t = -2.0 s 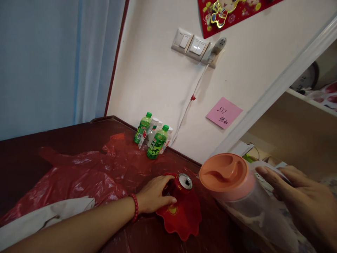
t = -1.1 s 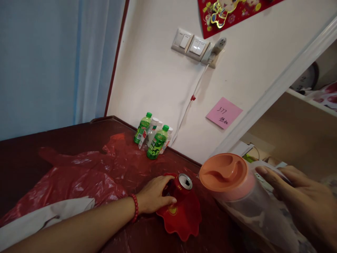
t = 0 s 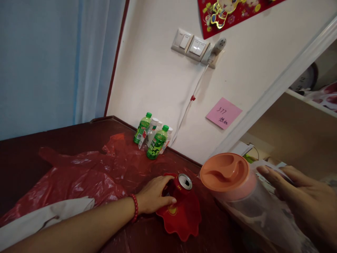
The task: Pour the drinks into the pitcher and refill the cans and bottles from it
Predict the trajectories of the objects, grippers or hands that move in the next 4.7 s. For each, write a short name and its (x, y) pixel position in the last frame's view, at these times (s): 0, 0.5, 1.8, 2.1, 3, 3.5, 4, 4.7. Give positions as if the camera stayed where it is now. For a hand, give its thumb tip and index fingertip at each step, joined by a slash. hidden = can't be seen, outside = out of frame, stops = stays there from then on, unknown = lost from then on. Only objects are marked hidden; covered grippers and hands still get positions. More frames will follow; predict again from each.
clear pitcher with orange lid: (248, 203) (248, 204) (247, 204) (246, 204) (241, 206) (236, 204) (214, 155) (198, 154)
red drink can: (180, 190) (179, 191) (180, 190) (180, 190) (179, 190) (177, 189) (174, 187) (171, 185)
left hand: (175, 202)/(177, 178) (175, 203)/(176, 179) (175, 203)/(176, 178) (175, 202)/(177, 178) (176, 202)/(177, 178) (175, 199)/(177, 178) (174, 196)/(176, 175) (173, 192)/(174, 174)
right hand: (259, 168)/(261, 176) (258, 169)/(260, 175) (259, 170)/(259, 178) (257, 170)/(258, 176) (252, 174)/(252, 180) (257, 178)/(259, 196) (246, 148)/(239, 162) (219, 158)/(212, 166)

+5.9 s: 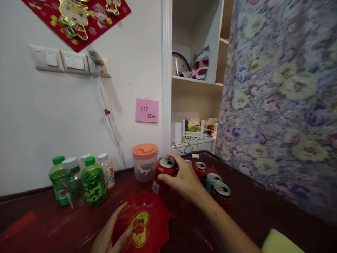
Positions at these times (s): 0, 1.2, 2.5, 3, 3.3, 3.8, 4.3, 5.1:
red drink can: (164, 175) (192, 187) (197, 183) stops
green plastic bottle: (94, 183) (94, 183) (94, 183) (95, 186) (97, 184) (102, 179) (120, 198) (112, 204)
green bottle cap: (90, 160) (90, 160) (90, 160) (92, 165) (96, 161) (109, 151) (156, 180) (155, 188)
left hand: (126, 227)/(125, 204) (127, 232)/(127, 210) (92, 170)/(77, 164) (106, 172)/(92, 167) unknown
right hand: (160, 178)/(164, 156) (189, 177)/(190, 169) unknown

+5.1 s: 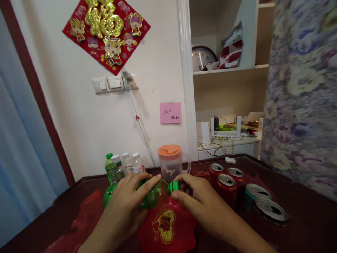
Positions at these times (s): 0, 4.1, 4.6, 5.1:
green plastic bottle: (141, 195) (97, 171) (98, 172) (133, 171)
left hand: (144, 197)/(161, 178) (99, 181)/(71, 156) (99, 181)/(71, 156) (135, 171)/(119, 153)

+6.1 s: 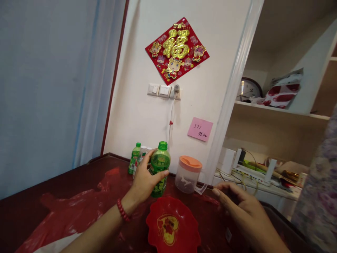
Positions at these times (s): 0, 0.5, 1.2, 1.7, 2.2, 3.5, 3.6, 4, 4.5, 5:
clear pitcher with orange lid: (188, 174) (188, 174) (188, 175) (190, 176) (205, 183) (211, 193) (212, 193) (212, 192) (211, 191) (209, 189)
green plastic bottle: (160, 170) (162, 178) (167, 196) (170, 200) (169, 201) stops
left hand: (166, 170)/(156, 149) (169, 178)/(161, 156) (172, 198)/(168, 175) (174, 205)/(173, 179) stops
right hand: (213, 189)/(213, 194) (214, 181)/(212, 181) (202, 174)/(199, 182) (205, 170)/(209, 182) (225, 158)/(233, 174) (212, 153)/(223, 165) (211, 152)/(222, 164) (208, 151)/(222, 164) (204, 149)/(218, 162) (200, 148)/(213, 159)

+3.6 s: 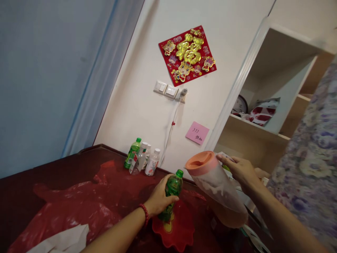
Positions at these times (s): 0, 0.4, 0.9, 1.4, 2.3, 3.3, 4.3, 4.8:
right hand: (218, 155)/(223, 165) (215, 153)/(223, 165) (212, 152)/(221, 163) (210, 150)/(217, 161) (210, 151)/(215, 158) (210, 150)/(215, 157) (210, 147)/(216, 156) (210, 147)/(217, 156)

